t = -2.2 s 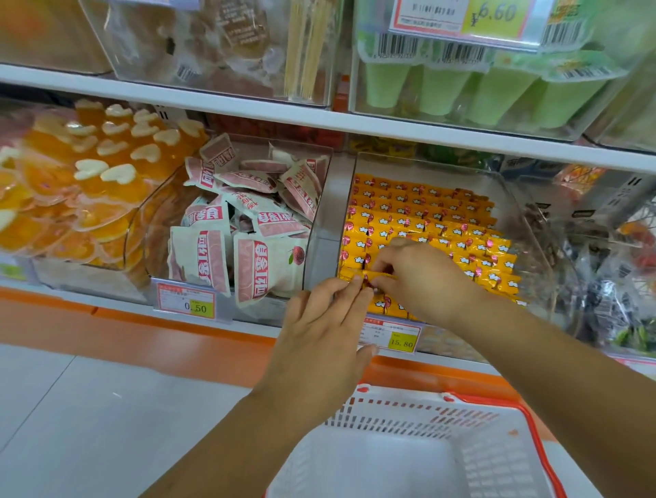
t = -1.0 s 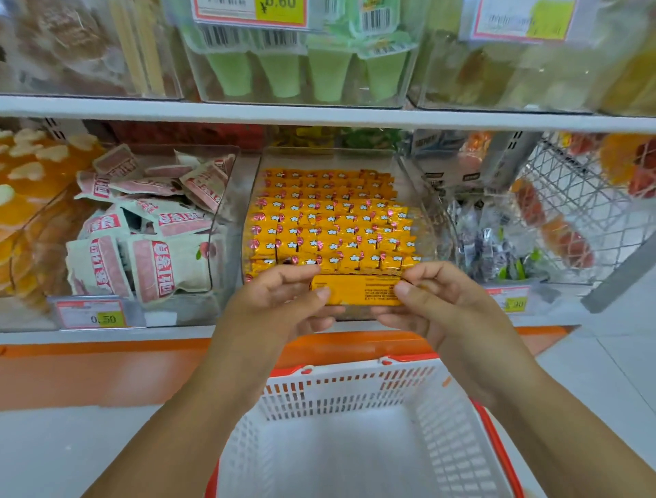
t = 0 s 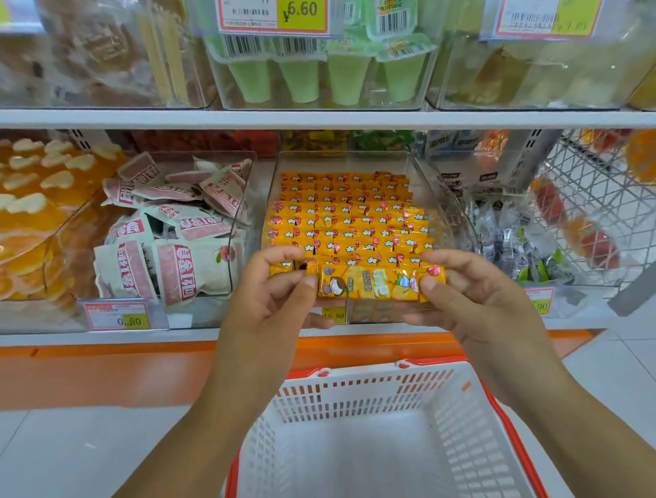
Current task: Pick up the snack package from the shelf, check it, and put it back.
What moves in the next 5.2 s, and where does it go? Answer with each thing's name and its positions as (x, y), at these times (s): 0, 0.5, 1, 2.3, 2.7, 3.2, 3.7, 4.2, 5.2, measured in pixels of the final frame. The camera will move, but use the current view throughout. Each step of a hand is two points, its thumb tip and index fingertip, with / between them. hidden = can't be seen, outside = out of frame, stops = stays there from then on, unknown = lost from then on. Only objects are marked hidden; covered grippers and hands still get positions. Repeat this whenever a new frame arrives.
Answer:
orange wrapped snack bar: (371, 282) (367, 285) (371, 273) (348, 280) (350, 281) (307, 235) (297, 252) hidden hidden
orange wrapped snack bar: hidden hidden hidden hidden hidden hidden hidden (278, 243) (389, 303)
left hand: (312, 275)/(314, 255) (322, 296)/(322, 267) (313, 288)/(320, 259) (295, 281)/(309, 278) (296, 269)/(307, 278) (277, 280)/(253, 243) (280, 261)/(270, 254) (287, 270)/(255, 223) (332, 300)/(349, 283)
right hand: (431, 285)/(417, 263) (420, 303)/(415, 280) (430, 302)/(404, 278) (401, 285)/(384, 271) (379, 282)/(371, 272) (308, 232)/(311, 219) (281, 254)/(283, 251) (297, 225)/(283, 223) (442, 304)/(432, 292)

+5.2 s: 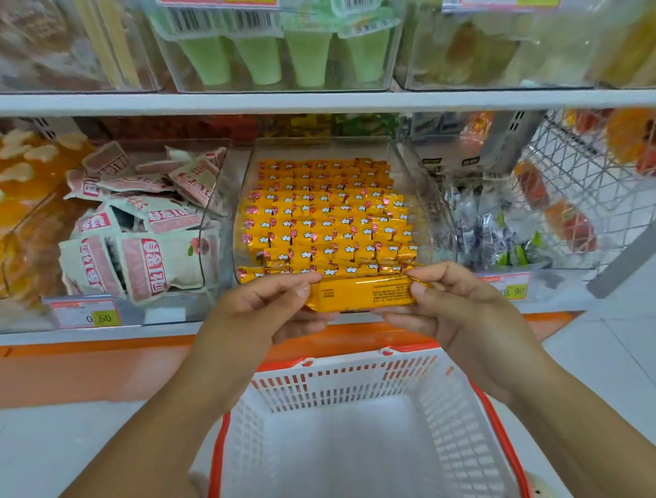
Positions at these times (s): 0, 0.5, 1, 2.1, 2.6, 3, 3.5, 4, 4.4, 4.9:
orange wrapped snack bar: (361, 293) (352, 284) (353, 277) (346, 282) (345, 277) (349, 279) (346, 282) (259, 216) (259, 249) hidden
left hand: (302, 291)/(320, 273) (298, 281)/(306, 291) (303, 296)/(305, 258) (289, 274)/(308, 273) (298, 291)/(298, 257) (291, 286)/(303, 263) (292, 288)/(295, 300) (258, 264)/(233, 224) (254, 251)/(258, 229) (262, 246)/(256, 222)
right hand: (413, 292)/(404, 280) (407, 290)/(406, 288) (404, 302)/(397, 274) (404, 285)/(390, 282) (393, 292)/(386, 266) (406, 287)/(388, 263) (391, 271)/(392, 280) (267, 219)/(279, 197) (266, 238)/(256, 243) (251, 209)/(253, 216)

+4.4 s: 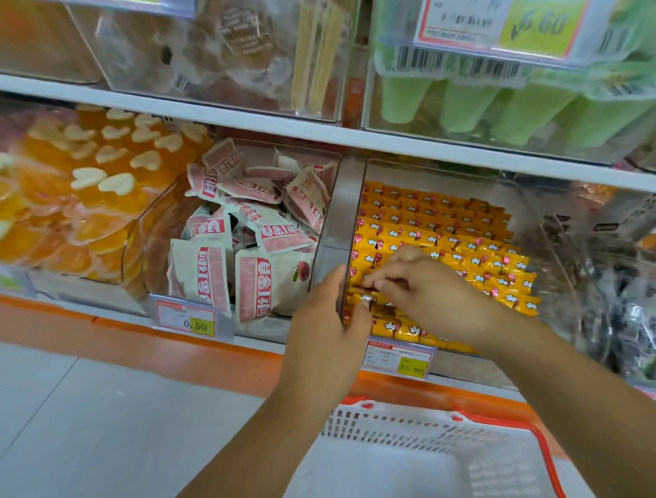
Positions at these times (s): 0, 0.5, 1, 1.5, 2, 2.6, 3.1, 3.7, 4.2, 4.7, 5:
orange wrapped snack bar: hidden (369, 269) (496, 364) (509, 383) (501, 368) (518, 372) (509, 367) (496, 364) (499, 364) (488, 352) (485, 359)
left hand: (368, 296)/(377, 273) (370, 287)/(370, 261) (452, 370)/(473, 327) (433, 365)/(459, 352) (420, 346)/(445, 353) (458, 370)/(450, 331) (429, 351)/(442, 321) (415, 333)/(419, 331) (436, 365)/(433, 324) (425, 364)/(427, 323) (408, 340)/(415, 352)
right hand: (374, 278)/(360, 279) (370, 247)/(369, 255) (600, 407)/(577, 388) (587, 404)/(573, 385) (587, 400)/(566, 382) (629, 439)/(573, 376) (593, 402)/(584, 393) (597, 410)/(559, 380) (589, 422)/(543, 353) (583, 396)/(533, 344) (580, 411)/(562, 385)

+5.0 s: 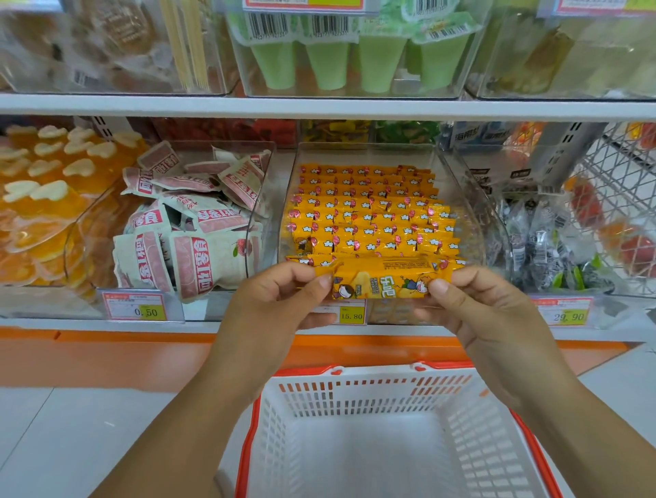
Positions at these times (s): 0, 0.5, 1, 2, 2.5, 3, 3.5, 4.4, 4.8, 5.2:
orange wrapped snack bar: (383, 278) (348, 224) (302, 236) hidden hidden hidden hidden hidden hidden hidden
orange wrapped snack bar: hidden hidden hidden (378, 236) (427, 286) (418, 284) (417, 290) (409, 288) (406, 287) (404, 286)
left hand: (326, 280)/(332, 287) (299, 248)/(269, 212) (303, 250)/(281, 207) (356, 249)/(350, 212) (384, 288)/(381, 264) (354, 293)/(369, 259) (352, 275)/(362, 283) (353, 295)/(353, 261) (342, 281)/(356, 260) (342, 281)/(353, 272)
right hand: (443, 293)/(446, 286) (368, 225)/(383, 204) (303, 240)/(298, 237) (442, 226)/(433, 226) (481, 301)/(478, 284) (484, 297)/(463, 273) (494, 291)/(471, 300) (470, 323)/(460, 285) (474, 312)/(450, 278) (473, 304)/(446, 282)

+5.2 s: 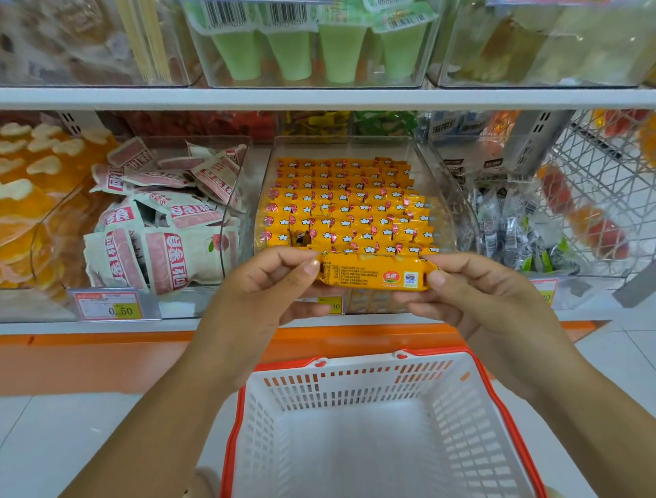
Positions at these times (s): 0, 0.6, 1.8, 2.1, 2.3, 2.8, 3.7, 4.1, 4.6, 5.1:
orange wrapped snack bar: (373, 272) (373, 273) (355, 266) (356, 261) (361, 245) (304, 217) hidden hidden hidden hidden
orange wrapped snack bar: hidden hidden hidden hidden hidden hidden (329, 210) (416, 298) (414, 296) (403, 289)
left hand: (313, 270)/(325, 261) (318, 275)/(319, 280) (298, 253)/(313, 246) (318, 260)/(328, 267) (332, 258)/(323, 224) (328, 303)/(304, 278) (346, 255)/(306, 191) (386, 277)/(395, 269) (389, 292)/(373, 271) (351, 295)/(362, 273)
right hand: (437, 286)/(415, 267) (438, 274)/(422, 280) (397, 279)/(393, 261) (387, 257)/(392, 254) (385, 237)/(390, 228) (298, 219)/(303, 202) (355, 200)/(344, 196) (483, 285)/(455, 275) (465, 296)/(461, 285) (465, 291)/(433, 268)

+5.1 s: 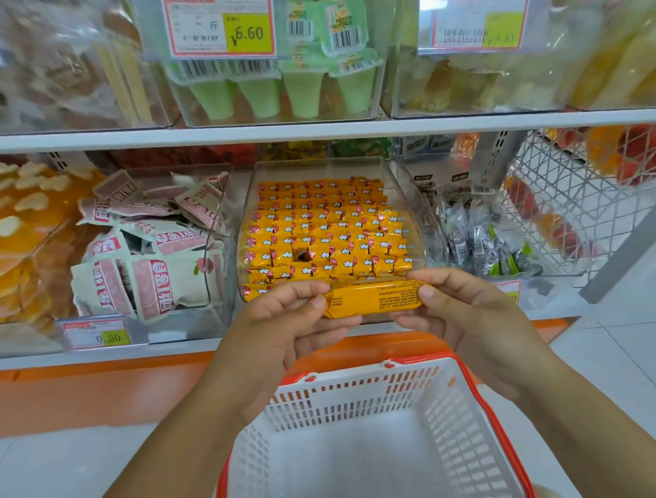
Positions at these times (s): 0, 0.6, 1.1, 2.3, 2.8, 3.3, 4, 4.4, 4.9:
orange wrapped snack bar: (373, 298) (360, 292) (352, 289) (339, 291) (342, 292) (341, 287) (359, 269) (309, 222) (302, 242)
left hand: (324, 306)/(336, 285) (306, 286)/(304, 301) (316, 305)/(311, 277) (288, 291)/(285, 280) (292, 302)/(298, 278) (294, 307)/(298, 275) (322, 281)/(319, 257) (313, 286)/(288, 278) (324, 282)/(304, 257)
right hand: (426, 296)/(400, 278) (410, 295)/(412, 296) (393, 303)/(391, 278) (391, 295)/(391, 276) (393, 302)/(385, 283) (389, 313)/(378, 275) (388, 263)/(394, 250) (316, 220)/(319, 204) (317, 228)/(307, 232)

